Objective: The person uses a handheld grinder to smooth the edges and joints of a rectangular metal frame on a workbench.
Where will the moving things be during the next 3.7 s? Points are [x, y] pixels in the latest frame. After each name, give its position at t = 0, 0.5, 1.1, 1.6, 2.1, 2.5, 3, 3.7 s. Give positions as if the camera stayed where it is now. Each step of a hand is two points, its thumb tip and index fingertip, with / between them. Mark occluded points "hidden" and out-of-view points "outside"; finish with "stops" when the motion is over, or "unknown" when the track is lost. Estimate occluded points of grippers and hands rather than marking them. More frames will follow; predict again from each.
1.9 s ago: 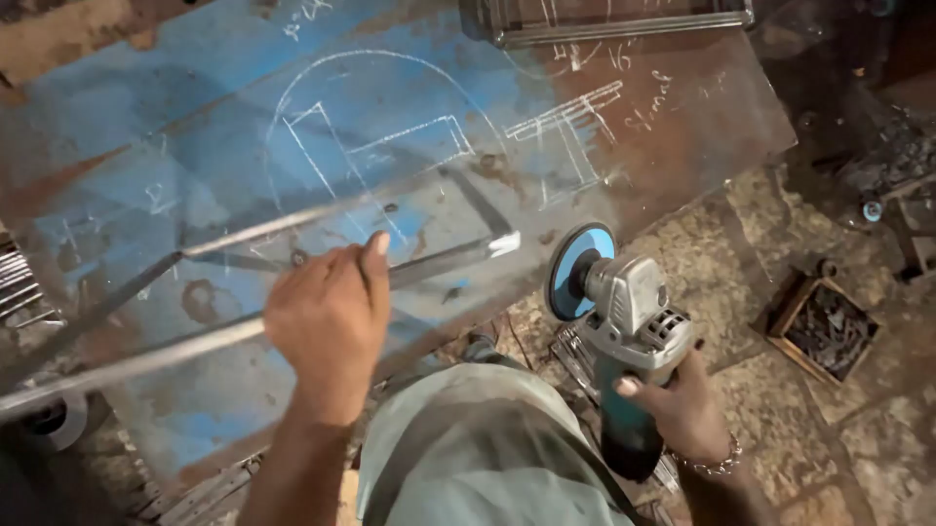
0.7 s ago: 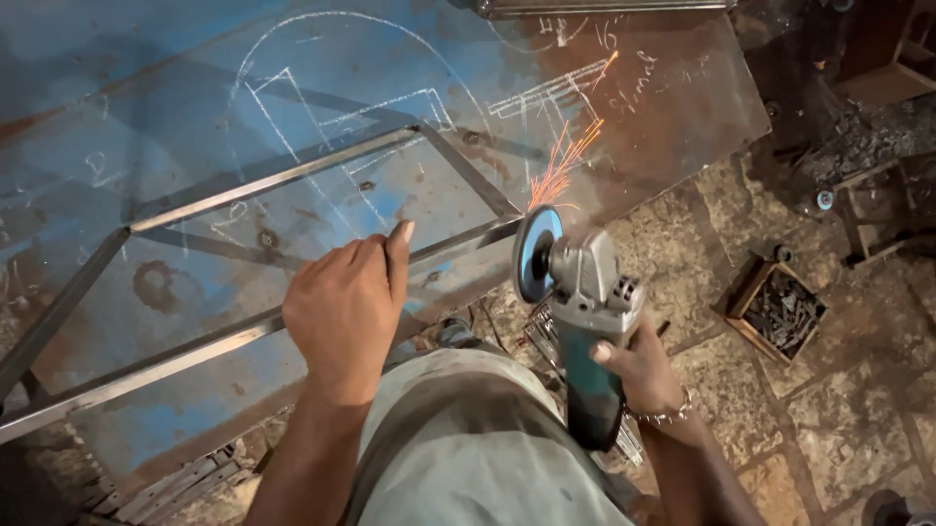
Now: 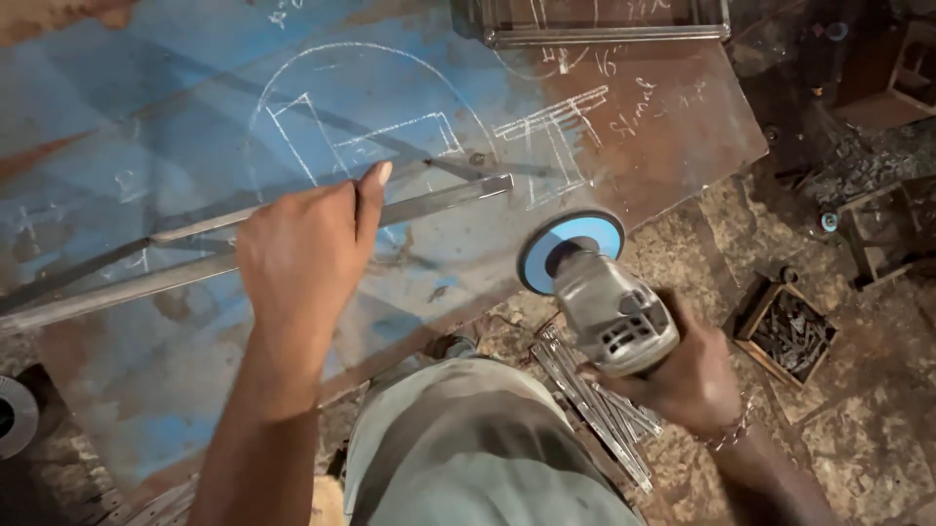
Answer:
angle grinder with blue disc: [614, 314] [605, 259] [645, 242] [618, 252] [657, 315] [610, 315] [678, 310] [598, 310]
angled metal tube frame: [256, 238] [248, 248] [247, 248] [247, 254] [254, 291] [260, 306] [234, 278] [294, 225]
left hand: [385, 171]/[344, 226] [389, 188]/[351, 234] [389, 192]/[350, 238] [388, 200]/[350, 237] [398, 309]/[375, 330] [410, 321]/[389, 335] [361, 237]/[313, 281] [450, 92]/[395, 137]
right hand: [591, 375]/[648, 301] [599, 319]/[637, 228] [620, 304]/[667, 226] [593, 315]/[632, 246] [664, 387]/[671, 284] [634, 389]/[639, 302] [668, 361]/[664, 311] [565, 350]/[590, 306]

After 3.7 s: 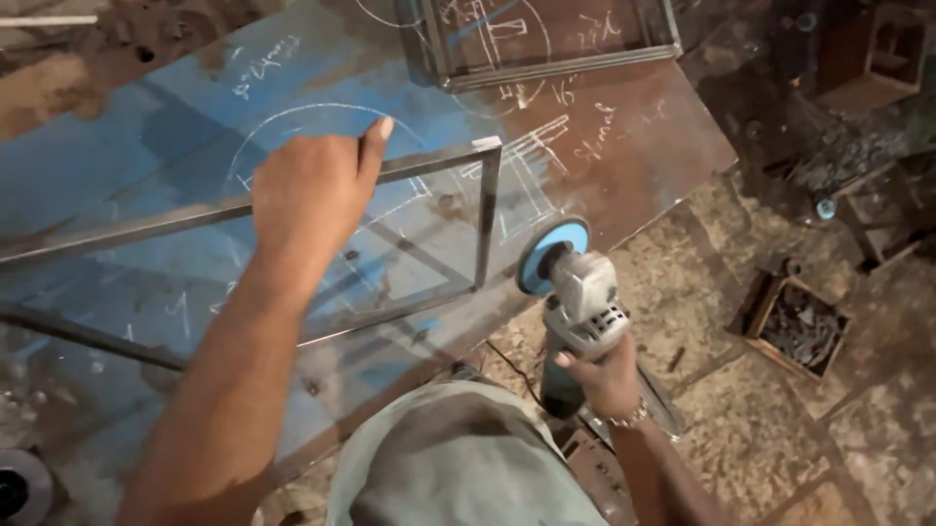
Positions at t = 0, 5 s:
angled metal tube frame: [263, 263] [194, 174]
left hand: [389, 127]/[351, 174] outside/[96, 127]

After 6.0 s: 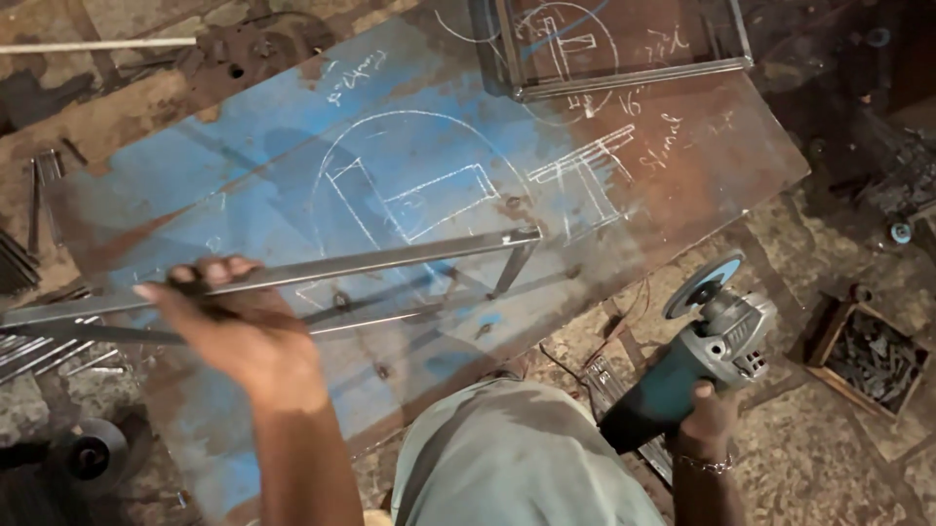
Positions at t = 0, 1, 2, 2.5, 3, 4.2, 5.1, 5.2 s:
angle grinder with blue disc: [695, 362] [712, 386] [685, 355] [705, 364] [666, 367] [659, 349] [610, 334] [611, 338]
angled metal tube frame: [278, 300] [302, 170] [259, 210] [270, 163] [301, 269] [350, 235] [367, 224] [367, 219]
left hand: [130, 299]/[186, 289] [364, 134]/[398, 135] [352, 225]/[359, 171] [340, 205]/[356, 232] [421, 277]/[368, 269] [430, 204]/[391, 239] [442, 204]/[421, 232] [446, 200]/[422, 230]
right hand: [696, 385]/[687, 338] [720, 408]/[726, 370] [686, 379]/[689, 343] [699, 392]/[708, 361] [650, 399]/[653, 366] [696, 383]/[625, 340] [645, 368]/[584, 332] [645, 370]/[581, 335]

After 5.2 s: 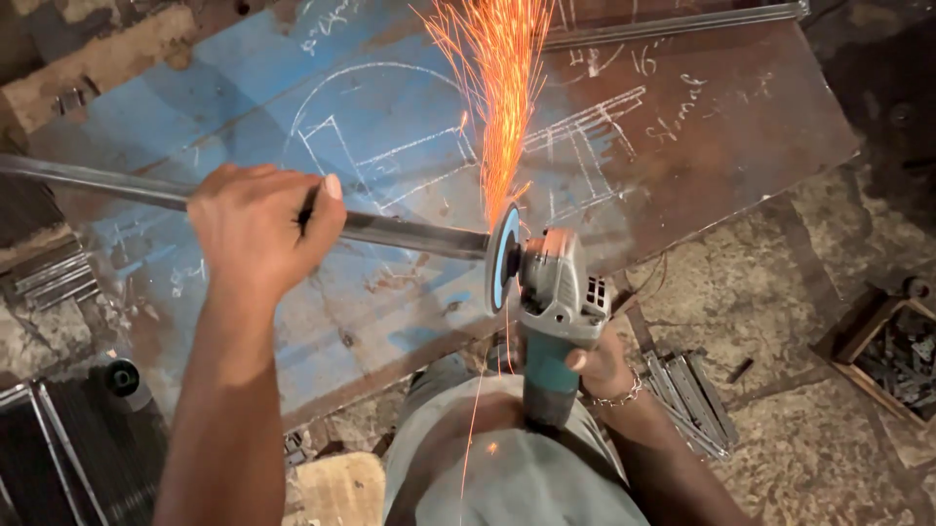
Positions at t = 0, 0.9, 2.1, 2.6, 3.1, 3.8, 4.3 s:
angle grinder with blue disc: [556, 321] [551, 313] [556, 312] [554, 313] [562, 303] [557, 314] [555, 310]
angled metal tube frame: [241, 205] [238, 217] [239, 219] [237, 223] [256, 218] stops
left hand: [334, 181]/[318, 211] [342, 186]/[318, 219] [337, 194]/[315, 223] stops
right hand: [577, 363]/[533, 313] [569, 347]/[528, 308] [565, 348]/[536, 296] [565, 350]/[533, 294] [578, 338]/[550, 284] [572, 351]/[543, 300] [569, 343]/[539, 291]

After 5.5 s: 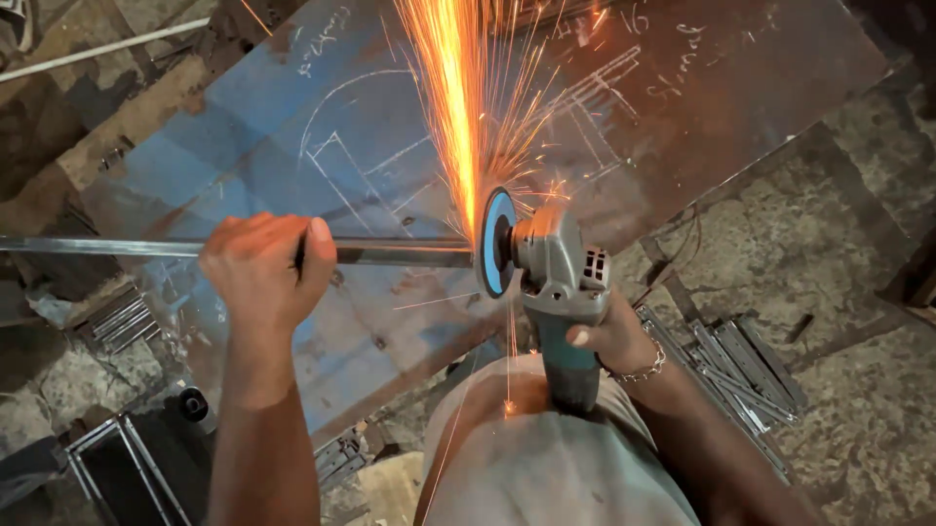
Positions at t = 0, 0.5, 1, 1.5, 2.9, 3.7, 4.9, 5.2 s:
angle grinder with blue disc: [560, 304] [558, 299] [557, 299] [581, 286] [569, 293] stops
angled metal tube frame: [241, 250] [241, 251] [239, 252] [265, 243] [265, 229] [260, 227] [253, 238] [251, 235]
left hand: [319, 222]/[304, 252] [319, 221]/[305, 251] [319, 220]/[304, 249] [320, 209]/[306, 237] [318, 189]/[305, 232] [318, 181]/[305, 225] [317, 188]/[309, 228] [322, 188]/[313, 226]
right hand: [572, 342]/[543, 264] [568, 335]/[553, 260] [564, 337]/[541, 258] [583, 304]/[571, 270] [567, 317]/[559, 264] [582, 296]/[544, 277] [586, 293]/[544, 274] [590, 292]/[540, 279]

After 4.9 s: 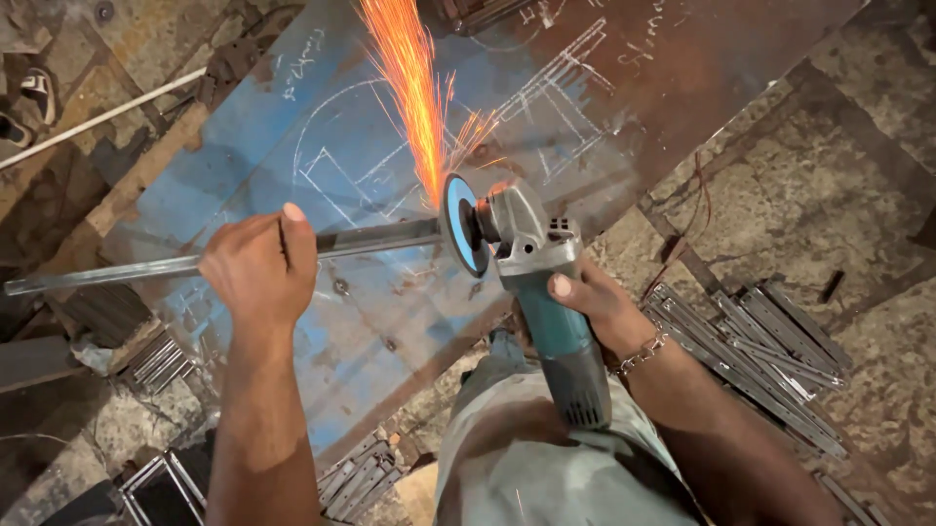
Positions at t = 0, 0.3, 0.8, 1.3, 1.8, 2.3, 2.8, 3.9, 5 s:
angle grinder with blue disc: [544, 288] [543, 286] [541, 280] [549, 285] [557, 285] [539, 274] [536, 265] [565, 265] [554, 302]
angled metal tube frame: [234, 260] [231, 257] [230, 258] [237, 255] [246, 242] [234, 239] [232, 246] [228, 256] [275, 284]
left hand: [289, 206]/[289, 246] [294, 206]/[292, 243] [291, 205]/[291, 243] [291, 205]/[286, 241] [283, 171]/[278, 210] [282, 174]/[276, 213] [287, 182]/[279, 226] [282, 190]/[282, 226] [336, 248]/[348, 289]
right hand: [557, 282]/[524, 268] [558, 280]/[518, 273] [553, 280]/[519, 273] [552, 268]/[530, 278] [571, 270]/[540, 270] [551, 263]/[516, 271] [553, 249]/[518, 253] [553, 265]/[568, 251] [528, 353]/[549, 308]

